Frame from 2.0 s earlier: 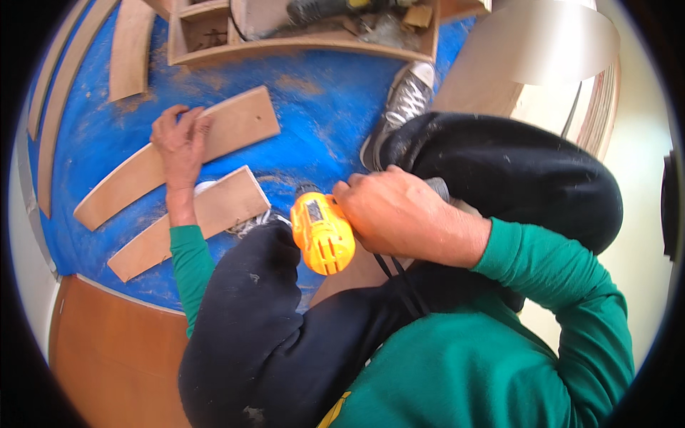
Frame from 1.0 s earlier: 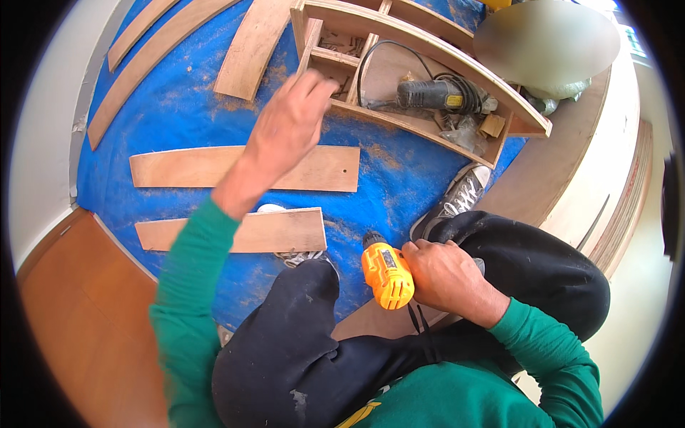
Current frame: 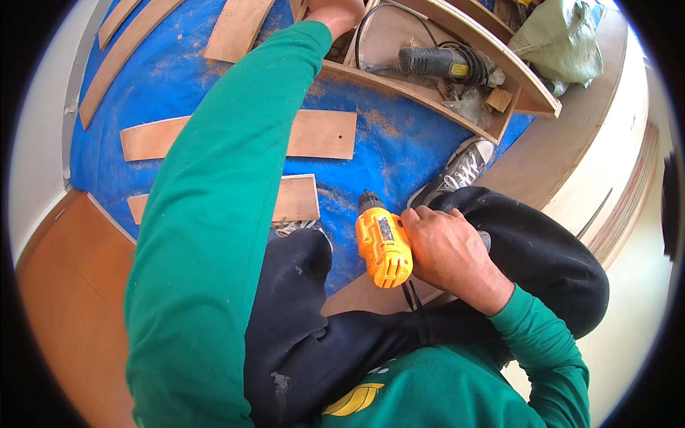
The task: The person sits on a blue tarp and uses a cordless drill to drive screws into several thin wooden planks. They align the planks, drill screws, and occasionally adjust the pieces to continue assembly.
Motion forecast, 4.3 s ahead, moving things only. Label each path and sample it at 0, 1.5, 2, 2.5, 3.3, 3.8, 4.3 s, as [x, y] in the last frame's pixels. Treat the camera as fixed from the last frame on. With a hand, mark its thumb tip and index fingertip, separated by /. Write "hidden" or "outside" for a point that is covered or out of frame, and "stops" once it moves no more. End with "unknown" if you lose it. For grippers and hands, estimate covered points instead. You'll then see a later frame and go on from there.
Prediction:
yellow cordless drill: [385, 244] [400, 228] [404, 222] [385, 167] [375, 127] [367, 128] [357, 125]
left hand: outside [299, 133]/[299, 130] [305, 138]/[310, 127] [313, 134]/[308, 103] [319, 127]/[312, 96] [319, 127]/[315, 97] [323, 125]/[318, 95]
right hand: [411, 244]/[413, 228] [409, 237]/[417, 223] [404, 235]/[414, 223] [372, 199]/[364, 177] [369, 167]/[366, 144] [365, 161]/[360, 141] [358, 155]/[354, 137]

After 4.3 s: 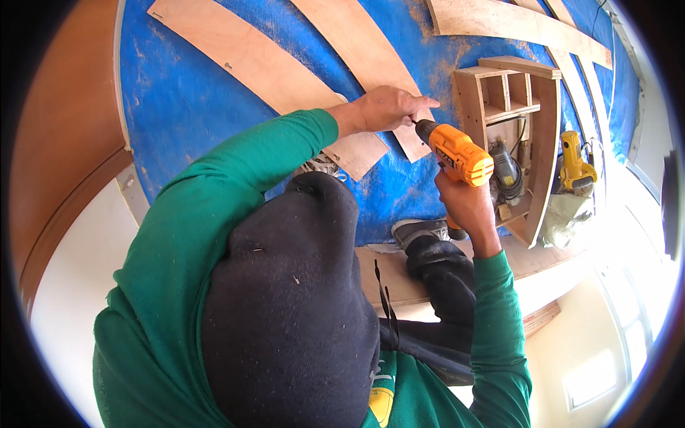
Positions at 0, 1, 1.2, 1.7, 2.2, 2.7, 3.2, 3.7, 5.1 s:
yellow cordless drill: [459, 156] [463, 148] [464, 146] [455, 148] [476, 219] [427, 184] [413, 182] stops
thick curved wooden plank: [362, 47] [362, 47] [362, 47] [362, 47] [358, 42] [341, 52] [365, 68] [352, 54] hidden
thin curved plywood plank with screws: [268, 72] [268, 72] [268, 72] [268, 72] [268, 72] [268, 72] [268, 72] [268, 72] [348, 47]
left hand: [409, 121]/[438, 105] [367, 101]/[421, 85] [371, 98]/[412, 88] [373, 98]/[412, 87] [374, 96]/[413, 84] [365, 82]/[381, 88] [354, 65]/[372, 64] [257, 90]/[223, 60] [334, 34]/[325, 18]
right hand: [442, 173]/[443, 158] [442, 168]/[444, 152] [443, 166]/[445, 150] [441, 165]/[445, 148] [446, 238]/[448, 224] [430, 206]/[447, 190] [418, 181]/[449, 154] [422, 154]/[428, 142] [447, 156]/[430, 147]

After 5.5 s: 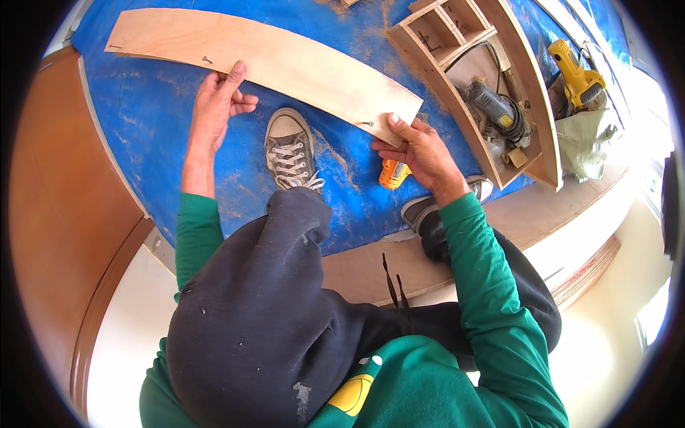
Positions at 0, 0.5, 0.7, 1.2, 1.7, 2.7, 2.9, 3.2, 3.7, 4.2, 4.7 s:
thick curved wooden plank: hidden [158, 50] [156, 54] [142, 81] hidden hidden hidden hidden [338, 92] stops
thin curved plywood plank with screws: [273, 59] [288, 53] [287, 51] [256, 57] [265, 52] [270, 52] [271, 53] [274, 49] [274, 44] stops
left hand: [244, 63]/[243, 74] [277, 81]/[305, 13] [278, 73]/[320, 25] [273, 86]/[315, 32] [290, 87]/[339, 32] [295, 91]/[340, 27] [296, 86]/[342, 27] [297, 82]/[340, 26] [297, 74]/[341, 34] [298, 79]/[340, 41] [300, 78]/[339, 41]
right hand: [391, 113]/[384, 123] [394, 107]/[390, 116] [395, 104]/[389, 111] [355, 89]/[351, 93] [365, 109]/[364, 97] [367, 104]/[360, 94] [366, 104]/[360, 90] [361, 105]/[361, 92] [377, 100]/[367, 84] [377, 93]/[364, 86] [377, 92]/[363, 87]

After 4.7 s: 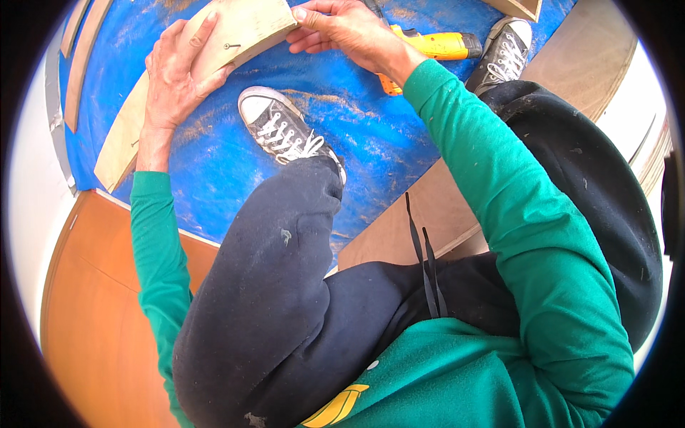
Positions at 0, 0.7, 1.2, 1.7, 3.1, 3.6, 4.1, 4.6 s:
thick curved wooden plank: [262, 47] [262, 46] [262, 48] hidden [301, 25] [301, 25] hidden hidden
left hand: [225, 67]/[214, 16] [221, 69]/[212, 17] [221, 71]/[216, 18] [219, 76]/[214, 22] [227, 77]/[213, 27] [223, 82]/[209, 34] [228, 76]/[217, 27] [231, 77]/[217, 24]
right hand: [291, 16]/[286, 21] [289, 14]/[286, 21] [290, 12]/[284, 23] [291, 15]/[286, 24] [314, 8]/[301, 16] outside [310, 11]/[298, 2] [304, 30]/[287, 25]

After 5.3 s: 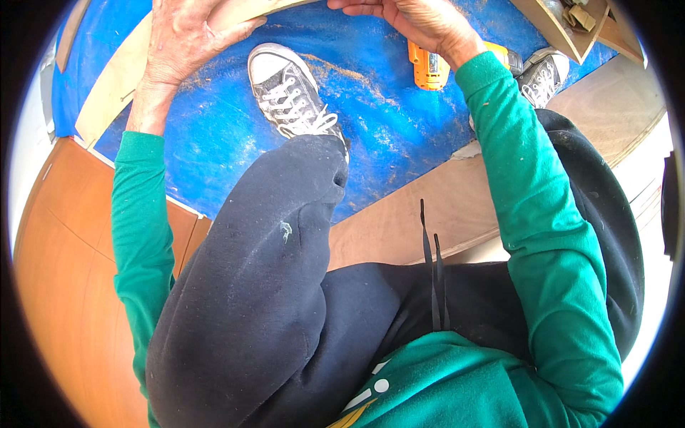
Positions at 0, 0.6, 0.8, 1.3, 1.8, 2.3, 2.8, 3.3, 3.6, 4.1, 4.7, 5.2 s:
thin curved plywood plank with screws: [171, 27] [171, 31] [188, 20] [205, 1] outside outside outside outside outside [201, 2] [191, 15] [196, 6]

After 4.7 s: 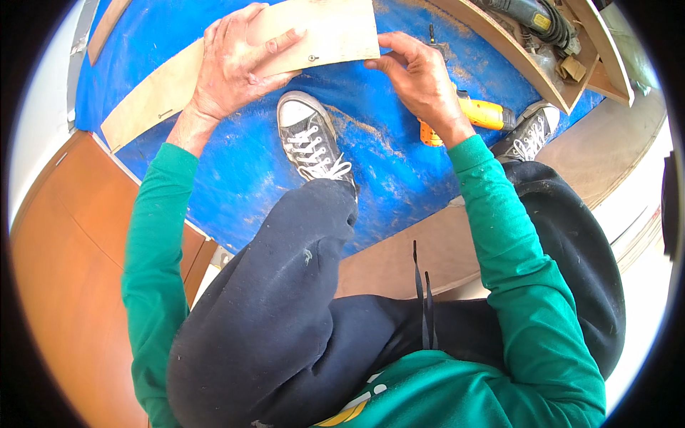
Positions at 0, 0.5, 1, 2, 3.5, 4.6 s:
yellow cordless drill: [455, 111] [455, 111] [455, 111] [455, 111] [440, 104] [398, 52]
thin curved plywood plank with screws: [236, 53] [241, 46] [239, 49] [244, 53] [208, 68] [216, 58]
left hand: [282, 69]/[304, 27] [279, 71]/[297, 29] [272, 72]/[292, 33] [263, 84]/[278, 43] [299, 71]/[315, 30] [317, 60]/[334, 19]
right hand: [368, 60]/[366, 46] [370, 60]/[365, 49] [383, 74]/[394, 41] [364, 49]/[352, 45] [454, 122]/[449, 72] [434, 108]/[414, 73]

